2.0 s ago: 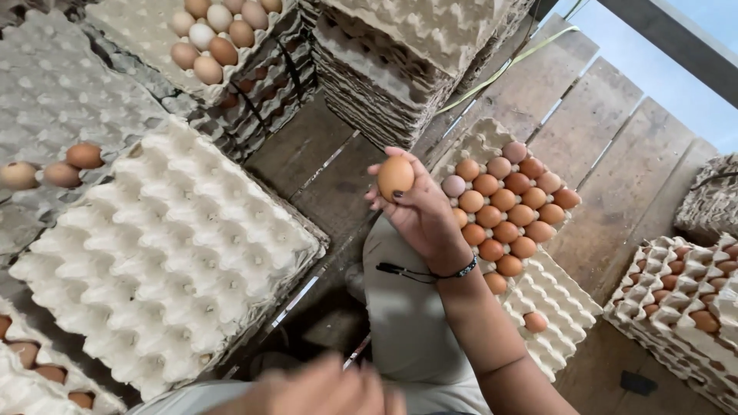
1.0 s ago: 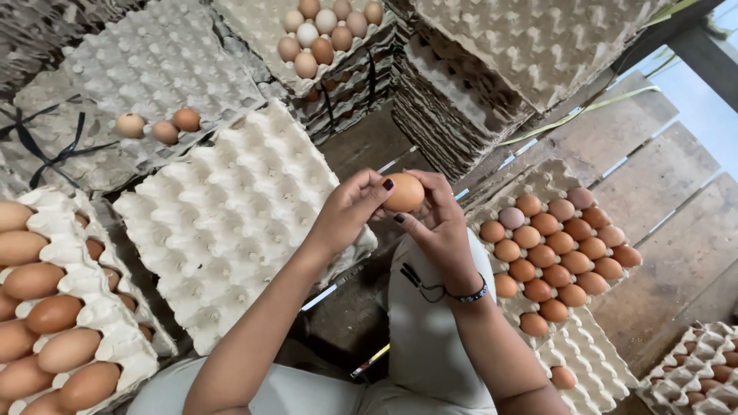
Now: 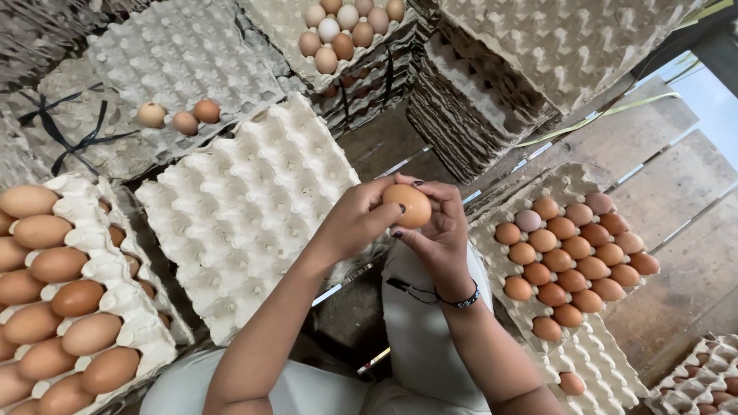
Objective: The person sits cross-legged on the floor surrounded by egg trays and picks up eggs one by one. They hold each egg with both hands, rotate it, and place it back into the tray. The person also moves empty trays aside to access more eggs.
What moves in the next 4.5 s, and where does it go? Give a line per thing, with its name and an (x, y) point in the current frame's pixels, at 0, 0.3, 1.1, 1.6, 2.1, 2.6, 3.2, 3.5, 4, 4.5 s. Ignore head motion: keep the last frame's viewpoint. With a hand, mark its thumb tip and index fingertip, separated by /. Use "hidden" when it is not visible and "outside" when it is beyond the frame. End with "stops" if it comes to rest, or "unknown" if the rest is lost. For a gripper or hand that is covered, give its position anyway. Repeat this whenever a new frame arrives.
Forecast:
light brown egg: (407, 206) (403, 209) (403, 212) (421, 205) (451, 212) (462, 213) (464, 217) (461, 217) (496, 227) (526, 281)
left hand: (406, 209)/(415, 199) (405, 224)/(410, 197) (395, 181)/(409, 196) (400, 183)/(403, 189) (410, 201)/(427, 181) (453, 238)/(462, 192) (454, 228)/(476, 200) (467, 235)/(482, 196) (478, 240)/(504, 203) (463, 246)/(479, 220)
right hand: (389, 229)/(416, 189) (386, 231)/(414, 191) (384, 233)/(411, 191) (425, 209)/(421, 183) (448, 203)/(457, 198) (485, 212)/(479, 192) (482, 217)/(461, 194) (478, 220)/(468, 190) (490, 242)/(514, 218) (514, 285)/(539, 279)

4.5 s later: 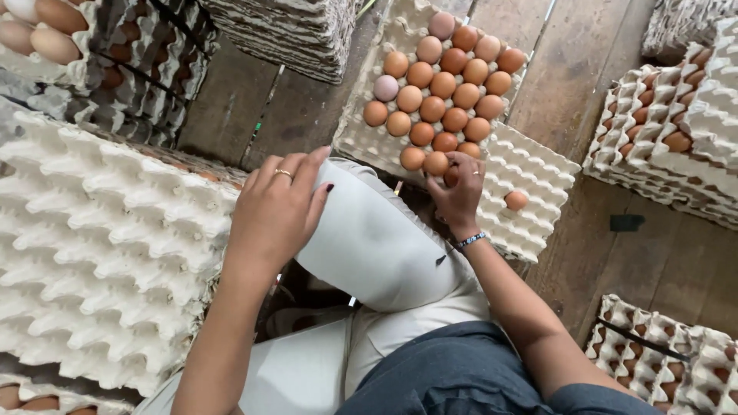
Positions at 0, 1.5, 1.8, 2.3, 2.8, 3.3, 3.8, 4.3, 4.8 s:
light brown egg: (436, 164) hidden hidden hidden hidden hidden hidden (328, 330) (328, 330)
empty cream cardboard egg tray: (104, 251) (104, 251) (104, 251) (121, 282) (90, 305) (48, 308) outside outside (30, 146)
left hand: (327, 185)/(325, 149) (104, 352)/(49, 372) (112, 355)/(91, 376) (67, 387)/(55, 393) outside outside outside (62, 382)/outside (74, 401)/outside
right hand: (430, 173)/(445, 155) (121, 232)/(77, 208) (135, 207)/(117, 151) (152, 205)/(168, 166) (120, 185)/(131, 174) (85, 185)/(54, 171) (5, 308)/outside outside (116, 233)/(84, 189)

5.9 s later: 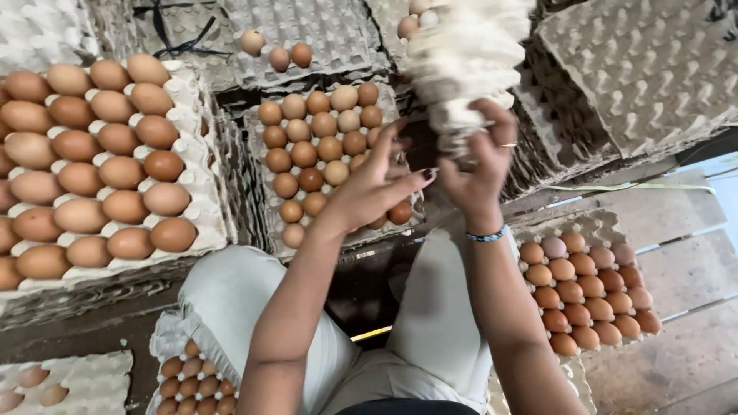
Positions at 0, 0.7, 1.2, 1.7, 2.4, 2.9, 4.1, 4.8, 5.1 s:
empty cream cardboard egg tray: (470, 63) (320, 81) (292, 79) (117, 88) outside outside (48, 5) outside (33, 10)
left hand: (429, 181)/(404, 120) (358, 163)/(357, 171) (308, 179)/(311, 181) (154, 194)/(168, 199) outside (39, 72)/(45, 76) (25, 45)/(32, 81) outside/(3, 31) (54, 54)/(80, 66)
right hand: (445, 147)/(457, 142) (366, 193)/(385, 151) (416, 155)/(427, 111) (356, 212)/(362, 166) (382, 218)/(379, 187) (385, 217)/(382, 186) (384, 218)/(380, 189) stops

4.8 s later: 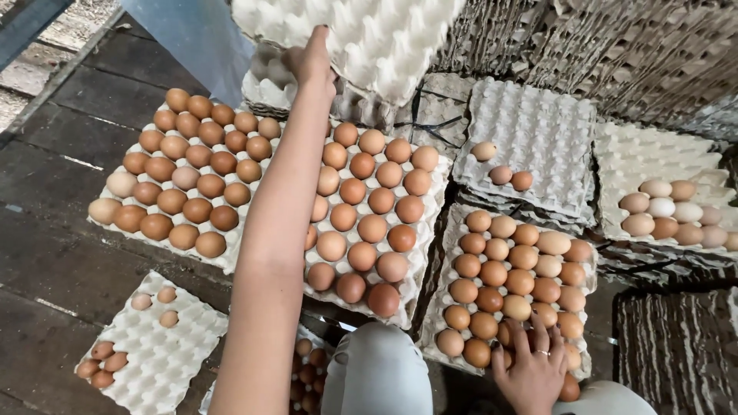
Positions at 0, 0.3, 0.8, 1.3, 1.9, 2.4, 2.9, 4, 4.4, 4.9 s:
empty cream cardboard egg tray: (352, 25) (333, 42) (330, 47) (314, 57) stops
darker brown egg: (568, 387) (568, 387) (568, 387) (568, 387) (568, 387) (568, 387) (568, 387) (565, 372) (610, 414) outside
left hand: (319, 26)/(307, 47) (313, 68)/(319, 81) (384, 94)/(366, 55) (361, 98)/(347, 83) (444, 140)/(449, 102) (528, 330)/(556, 303) (508, 331)/(544, 322) (481, 291)/(495, 291) (484, 297)/(496, 295) (501, 335)/(515, 332)
right hand: (499, 347)/(511, 319) (497, 346)/(508, 318) (496, 347)/(510, 319) (490, 336)/(505, 308) (480, 319)/(497, 295) (574, 342)/(596, 328) (584, 375)/(608, 369) (519, 350)/(530, 327) (543, 353)/(558, 345) (556, 358)/(546, 335)

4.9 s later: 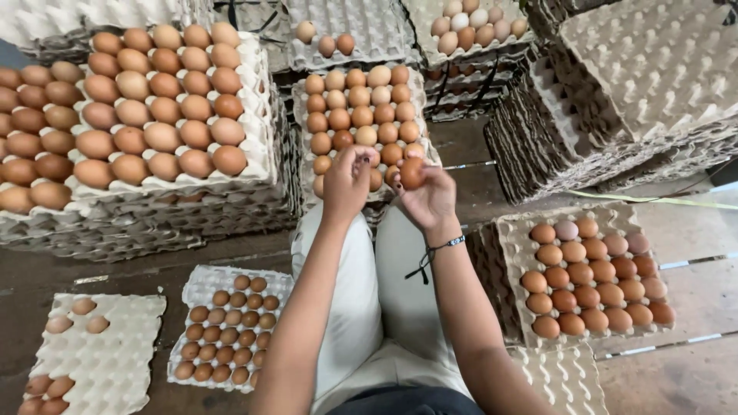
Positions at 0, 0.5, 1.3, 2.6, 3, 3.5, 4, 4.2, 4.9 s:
darker brown egg: (412, 173) (429, 148) (415, 124) (416, 118) (415, 122) (416, 122) (415, 122) (414, 121) (413, 110)
left hand: (371, 165)/(378, 156) (376, 133)/(378, 123) (406, 116)/(407, 102) (417, 129)/(424, 111) (413, 134)/(424, 123) (408, 120)/(426, 121) (412, 134)/(427, 123) (409, 128)/(424, 121) (391, 114)/(394, 107)
right hand: (424, 169)/(413, 157) (457, 118)/(432, 130) (437, 103)/(411, 104) (447, 97)/(406, 90) (448, 103)/(410, 93) (452, 106)/(417, 93) (448, 108)/(417, 97) (441, 115)/(419, 133) (422, 120)/(410, 91)

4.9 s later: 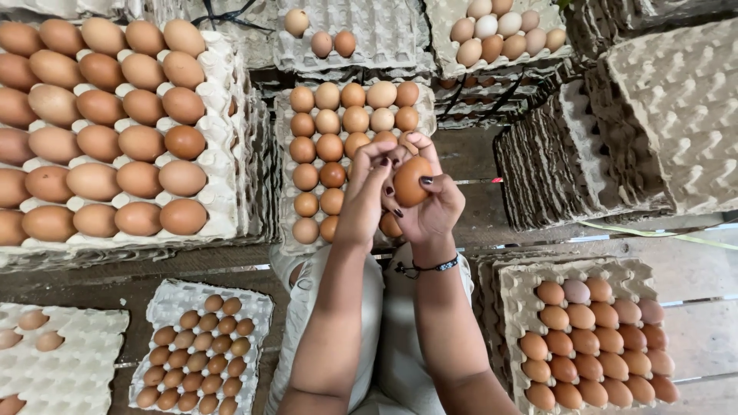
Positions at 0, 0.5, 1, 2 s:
darker brown egg: (412, 181) (437, 179) (510, 295) (629, 286)
left hand: (385, 160)/(390, 146) (393, 161)/(395, 147) (409, 164)/(417, 148) (426, 177)/(434, 157)
right hand: (424, 180)/(412, 136) (473, 149)/(438, 159) (526, 285)/(519, 282) (619, 291)/(643, 283)

